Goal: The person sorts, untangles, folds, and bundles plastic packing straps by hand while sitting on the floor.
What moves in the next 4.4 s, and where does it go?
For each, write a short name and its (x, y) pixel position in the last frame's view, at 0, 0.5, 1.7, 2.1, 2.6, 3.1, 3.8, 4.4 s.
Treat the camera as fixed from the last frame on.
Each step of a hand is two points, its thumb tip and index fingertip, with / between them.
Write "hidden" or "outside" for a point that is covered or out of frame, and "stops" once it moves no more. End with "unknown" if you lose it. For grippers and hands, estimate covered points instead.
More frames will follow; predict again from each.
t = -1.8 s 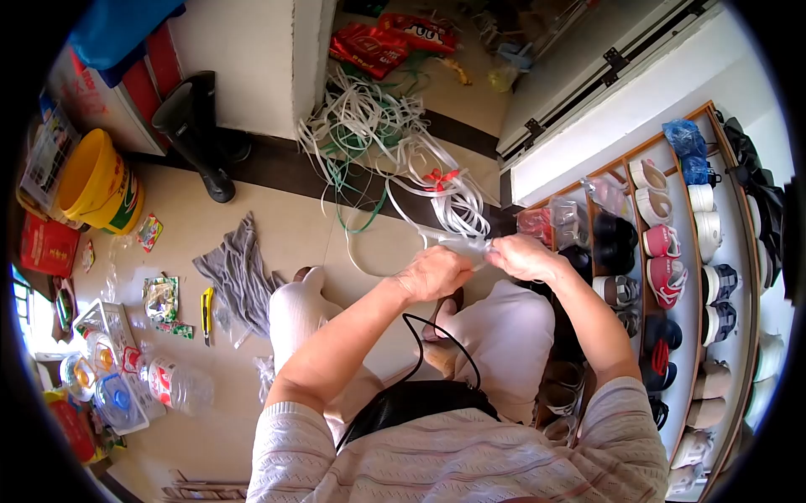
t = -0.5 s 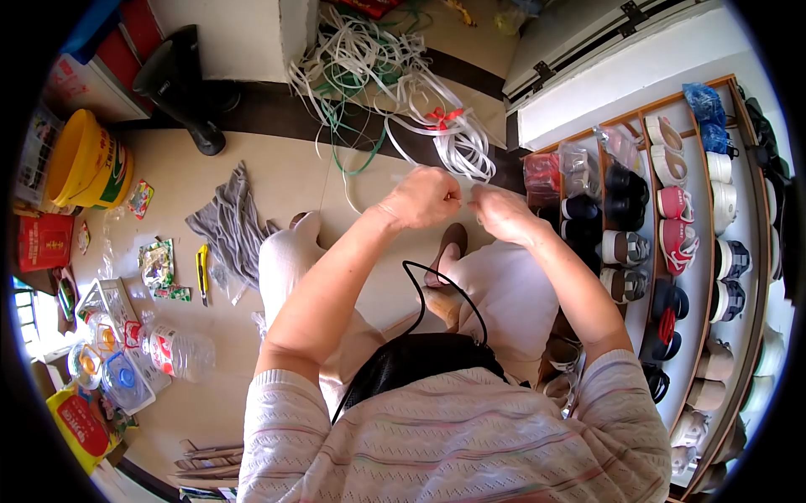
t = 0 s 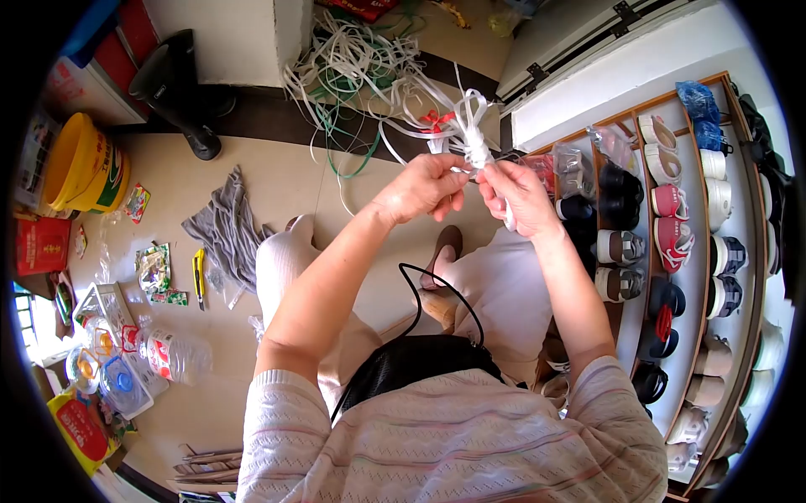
small knotted white strap bundle: (477, 148) (463, 141) (481, 133) (485, 131) (473, 140) (469, 145) (486, 174) (483, 174)
left hand: (469, 180)/(472, 182) (459, 175)/(471, 174) (461, 162)/(455, 189) (468, 160)/(464, 187) (459, 173)/(456, 174) (457, 176)/(456, 180) (472, 197)/(470, 192) (476, 201)/(468, 202)
right hand: (489, 166)/(484, 183) (473, 155)/(474, 163) (496, 146)/(485, 155) (500, 147)/(485, 152) (486, 154)/(472, 164) (483, 160)/(471, 174) (492, 191)/(482, 197) (491, 193)/(483, 204)

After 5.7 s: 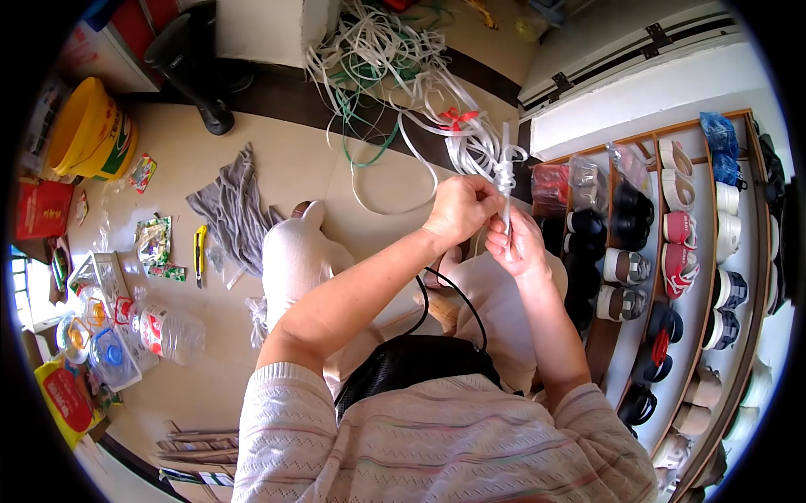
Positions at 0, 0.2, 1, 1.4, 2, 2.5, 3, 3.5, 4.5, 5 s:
small knotted white strap bundle: (506, 180) (512, 179) (512, 171) (468, 134) (215, 250) hidden hidden hidden (227, 332) (227, 332)
tangled bunch of thin white straps: hidden hidden hidden hidden hidden hidden (393, 84) (398, 134) (502, 140) (491, 101)
left hand: (499, 201)/(494, 200) (502, 201)/(498, 197) (484, 153)/(481, 163) (489, 154)/(477, 151) (244, 268)/(234, 268) (283, 137)/(282, 121) (401, 104)/(402, 99) (429, 163)/(427, 165) (436, 142)/(441, 140) (458, 139)/(460, 105)
right hand: (509, 200)/(500, 210) (515, 198)/(505, 205) (523, 186)/(503, 195) (526, 197)/(515, 199) (531, 243)/(532, 243) (537, 247)/(537, 245) (551, 259)/(549, 257) (538, 256)/(539, 253) (706, 226)/(698, 236) unknown

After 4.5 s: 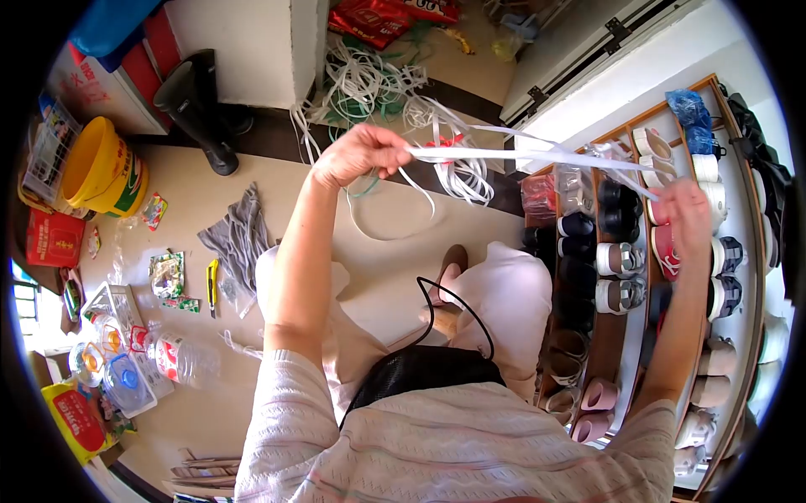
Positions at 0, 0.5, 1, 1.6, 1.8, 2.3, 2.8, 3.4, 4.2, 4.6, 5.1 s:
tangled bunch of thin white straps: (460, 148) (446, 118) (439, 136) (474, 155) (458, 173) (433, 195) (428, 174) (370, 147) (428, 157) (434, 150) (473, 133)
left hand: (407, 159)/(413, 157) (434, 159)/(433, 128) (442, 142)/(433, 116) (468, 130)/(464, 133) (449, 160)/(455, 154) (426, 156)/(423, 176) (423, 161)/(424, 166) (332, 93)/(333, 94) (383, 106)/(393, 109) (425, 131)/(431, 116) (342, 118)/(349, 109)

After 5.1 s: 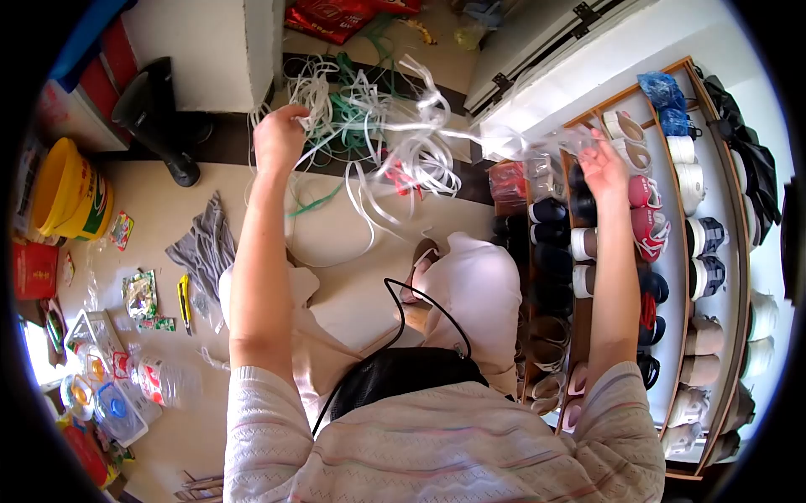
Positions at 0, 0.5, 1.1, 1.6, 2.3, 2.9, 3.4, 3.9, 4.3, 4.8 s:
tangled bunch of thin white straps: (435, 126) (513, 170) (438, 215) (406, 191) (308, 148) (360, 157) (391, 132) (481, 133) (575, 167) (534, 290)
left hand: (296, 119)/(304, 110) (237, 132)/(232, 127) (418, 199)/(444, 164) (366, 222)/(364, 210) (322, 151)/(320, 154) (348, 124)/(367, 121) (355, 135)/(356, 122) (339, 135)/(324, 139) (372, 142)/(379, 121) (372, 166)/(375, 153)
right hand: (603, 136)/(595, 130) (669, 158)/(668, 157) (521, 122)/(506, 118) (686, 85)/(669, 78) (727, 162)/(719, 155) (407, 136)/(410, 120) (443, 129)/(438, 111) (583, 111)/(577, 112) (608, 148)/(606, 156) (555, 266)/(550, 274)

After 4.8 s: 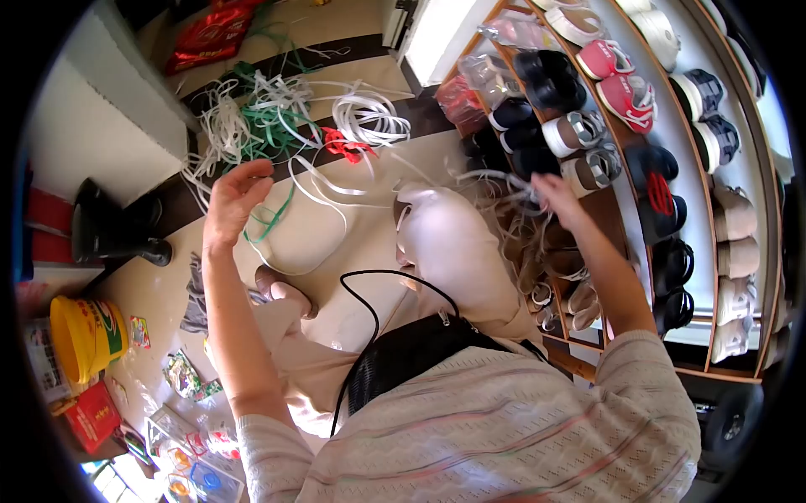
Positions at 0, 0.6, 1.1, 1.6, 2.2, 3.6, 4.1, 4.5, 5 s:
tangled bunch of thin white straps: (519, 214) (401, 191) hidden hidden hidden hidden hidden hidden hidden
large loose tangle of long white strap: (224, 126) (224, 126) (224, 126) (203, 177) (240, 160) (312, 168) (301, 227) (295, 218) (281, 223)
left hand: (266, 183)/(267, 166) (165, 177)/(168, 171) (153, 217)/(159, 212) (166, 222)/(172, 220) (260, 185)/(258, 187) (170, 223)/(173, 222) (170, 214)/(172, 201) (191, 217)/(194, 203) (182, 211)/(203, 181)
right hand: (534, 178)/(532, 188) (329, 131)/(330, 130) (229, 141)/(232, 128) (225, 183)/(227, 178) (337, 165)/(320, 142) outside (225, 212)/(236, 217) outside/(293, 3) (262, 230)/(272, 235)

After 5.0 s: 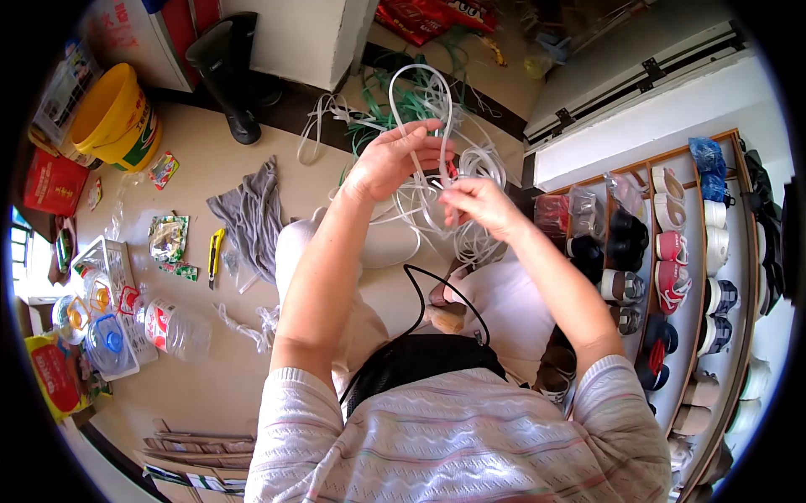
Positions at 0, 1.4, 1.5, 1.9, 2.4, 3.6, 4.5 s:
large loose tangle of long white strap: (441, 201) (441, 193) (440, 193) (442, 202) (454, 201) (436, 204) (417, 204)
left hand: (419, 126)/(439, 124) (408, 111)/(399, 132) (404, 116)/(393, 133) (432, 132)/(422, 145) (464, 151)/(465, 162) (450, 146)/(449, 139) (374, 89)/(370, 90)
right hand: (447, 194)/(445, 204) (507, 151)/(496, 157) (498, 159)/(490, 162) (393, 182)/(395, 172) (520, 72)/(511, 98) (414, 200)/(414, 187) (763, 125)/(756, 125)

